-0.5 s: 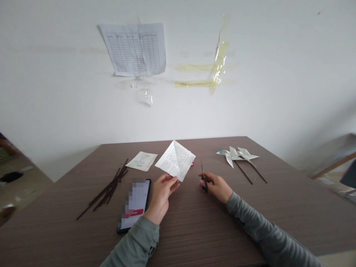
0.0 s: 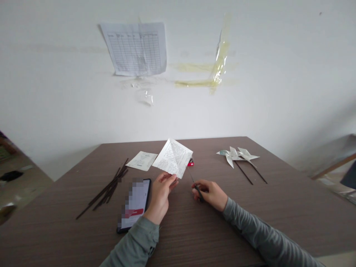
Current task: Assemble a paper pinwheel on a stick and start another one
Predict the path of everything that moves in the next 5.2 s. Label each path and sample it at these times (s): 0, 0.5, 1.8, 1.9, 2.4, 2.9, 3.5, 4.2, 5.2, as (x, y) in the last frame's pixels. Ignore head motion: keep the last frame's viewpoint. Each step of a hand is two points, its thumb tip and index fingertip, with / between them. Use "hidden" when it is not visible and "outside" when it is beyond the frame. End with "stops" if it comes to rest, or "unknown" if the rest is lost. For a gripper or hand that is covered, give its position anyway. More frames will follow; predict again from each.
right hand: (187, 192)/(190, 191) (186, 199)/(187, 197) (185, 201)/(187, 199) (184, 201)/(188, 200) (184, 201)/(189, 200) (184, 202)/(188, 201) (185, 201)/(187, 199) stops

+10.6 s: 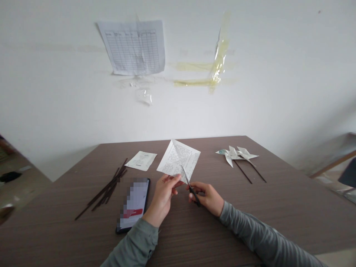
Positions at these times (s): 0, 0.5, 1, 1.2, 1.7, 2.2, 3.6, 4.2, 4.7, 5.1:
printed paper square: (179, 161) (179, 161) (179, 161) (179, 161) (179, 161) (180, 161) (189, 170) (188, 165) (188, 165) (188, 169)
black-handled scissors: (190, 187) (190, 187) (190, 187) (190, 187) (190, 187) (190, 187) (209, 168) (209, 168) (207, 170) (206, 171)
left hand: (187, 175)/(178, 177) (187, 175)/(178, 177) (187, 176)/(177, 178) (187, 176)/(178, 178) (187, 176)/(178, 178) (187, 175)/(179, 176) (187, 180)/(182, 181) (189, 183)/(184, 178) (185, 178)/(180, 177) (183, 175)/(177, 175)
right hand: (181, 197)/(186, 195) (182, 196)/(187, 194) (182, 196)/(186, 195) (181, 197)/(184, 195) (182, 196)/(186, 195) (182, 196)/(186, 194) (202, 172)/(205, 167) (200, 172)/(204, 167) (198, 175)/(202, 167) (197, 176)/(200, 168)

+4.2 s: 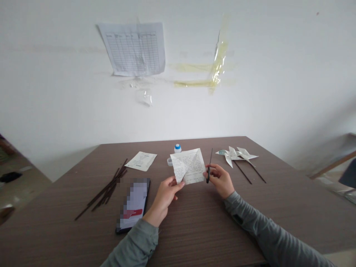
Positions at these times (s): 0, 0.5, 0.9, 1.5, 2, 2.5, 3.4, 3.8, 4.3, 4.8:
printed paper square: (188, 166) (188, 165) (188, 170) (188, 169) (188, 170) (187, 167) (174, 160) (173, 158) stops
black-handled scissors: (209, 168) (207, 171) (206, 171) (205, 172) (206, 171) (206, 170) (196, 186) (192, 191) stops
left hand: (189, 184)/(184, 179) (186, 178)/(180, 178) (183, 176)/(177, 175) (189, 181)/(184, 180) (187, 181)/(182, 180) (188, 182)/(182, 182) (178, 174)/(174, 175) (178, 172)/(172, 175) stops
right hand: (200, 172)/(204, 168) (198, 175)/(202, 168) (197, 177)/(200, 169) (196, 176)/(199, 170) (197, 175)/(202, 169) (196, 175)/(203, 169) (188, 191)/(192, 189) (184, 198)/(189, 197) (183, 202)/(188, 198) (184, 201)/(188, 198)

